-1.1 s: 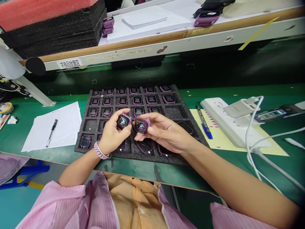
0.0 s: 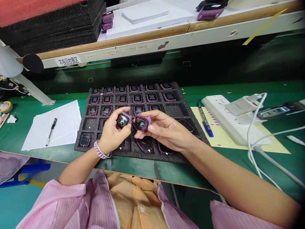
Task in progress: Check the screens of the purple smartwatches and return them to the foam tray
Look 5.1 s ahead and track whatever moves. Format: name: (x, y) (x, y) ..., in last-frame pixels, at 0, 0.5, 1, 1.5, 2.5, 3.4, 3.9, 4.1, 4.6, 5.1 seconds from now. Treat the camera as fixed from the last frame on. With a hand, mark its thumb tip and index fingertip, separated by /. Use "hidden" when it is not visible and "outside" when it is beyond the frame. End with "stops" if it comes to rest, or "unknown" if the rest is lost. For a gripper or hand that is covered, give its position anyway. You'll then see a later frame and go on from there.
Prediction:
purple smartwatch: (123, 120) (123, 118) (126, 119) (128, 119) (128, 120) (131, 122) stops
purple smartwatch: (142, 123) (141, 119) (146, 116) (145, 118) (144, 120) (147, 121) stops
left hand: (130, 125)/(129, 109) (133, 124)/(127, 106) (130, 117)/(127, 107) (132, 119)/(128, 106) (132, 123)/(126, 113) (133, 125)/(131, 114) (134, 123)/(131, 114) (133, 124)/(130, 114) (134, 127)/(132, 115) (136, 124)/(131, 114)
right hand: (147, 126)/(139, 116) (146, 119)/(137, 110) (149, 115)/(142, 109) (142, 125)/(140, 111) (141, 127)/(139, 113) (141, 123)/(141, 115) (142, 126)/(141, 115) stops

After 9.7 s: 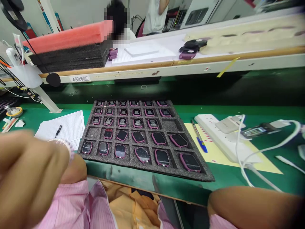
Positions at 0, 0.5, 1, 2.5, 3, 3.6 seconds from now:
purple smartwatch: hidden (136, 94) (143, 97) (132, 38) (135, 38) (133, 95)
purple smartwatch: hidden (161, 94) (164, 95) (155, 31) (159, 32) (154, 95)

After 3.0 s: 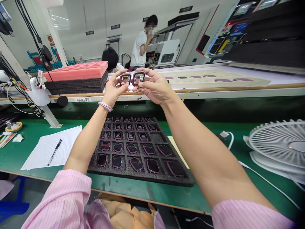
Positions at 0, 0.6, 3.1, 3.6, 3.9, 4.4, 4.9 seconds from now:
purple smartwatch: (125, 80) (126, 114) hidden (127, 116) (127, 115) (128, 117) (129, 119)
purple smartwatch: (139, 79) (139, 115) hidden (138, 116) (139, 116) (139, 117) (140, 119)
left hand: (131, 85)/(126, 71) (133, 118)/(127, 104) unknown
right hand: (136, 86)/(136, 71) (137, 121)/(135, 107) unknown

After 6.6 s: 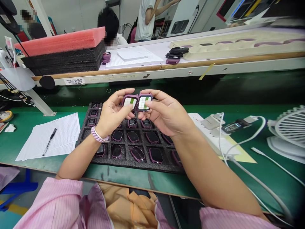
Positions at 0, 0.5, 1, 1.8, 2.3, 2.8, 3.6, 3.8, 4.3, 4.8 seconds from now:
left hand: (140, 106)/(134, 90) (135, 101)/(132, 86) (131, 106)/(130, 82) (133, 105)/(132, 86) (135, 100)/(131, 94) (138, 107)/(131, 89) (138, 105)/(131, 91) (138, 107)/(131, 90) (138, 105)/(132, 94) (129, 96)/(130, 89)
right hand: (139, 107)/(141, 94) (141, 104)/(140, 93) (141, 109)/(139, 92) (140, 110)/(142, 94) (140, 103)/(141, 97) (138, 111)/(141, 94) (137, 110)/(143, 95) (137, 111)/(144, 94) (138, 104)/(144, 95) (145, 95)/(142, 93)

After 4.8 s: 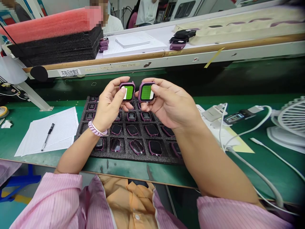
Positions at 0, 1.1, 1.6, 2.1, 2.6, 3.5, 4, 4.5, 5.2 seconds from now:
purple smartwatch: (146, 92) (146, 93) (147, 92) (147, 93) (147, 93) (145, 95) (163, 109) (163, 117) (163, 117)
left hand: (127, 87)/(128, 79) (126, 85)/(129, 83) (129, 94)/(129, 73) (130, 91)/(130, 77) (125, 90)/(129, 78) (128, 87)/(126, 81) (132, 97)/(129, 77) (133, 102)/(128, 80) (133, 101)/(130, 78)
right hand: (145, 85)/(142, 83) (147, 84)/(140, 84) (155, 75)/(140, 82) (155, 76)/(140, 84) (151, 79)/(141, 85) (145, 97)/(142, 86) (158, 116)/(158, 106) (163, 106)/(163, 101) (172, 98)/(169, 99)

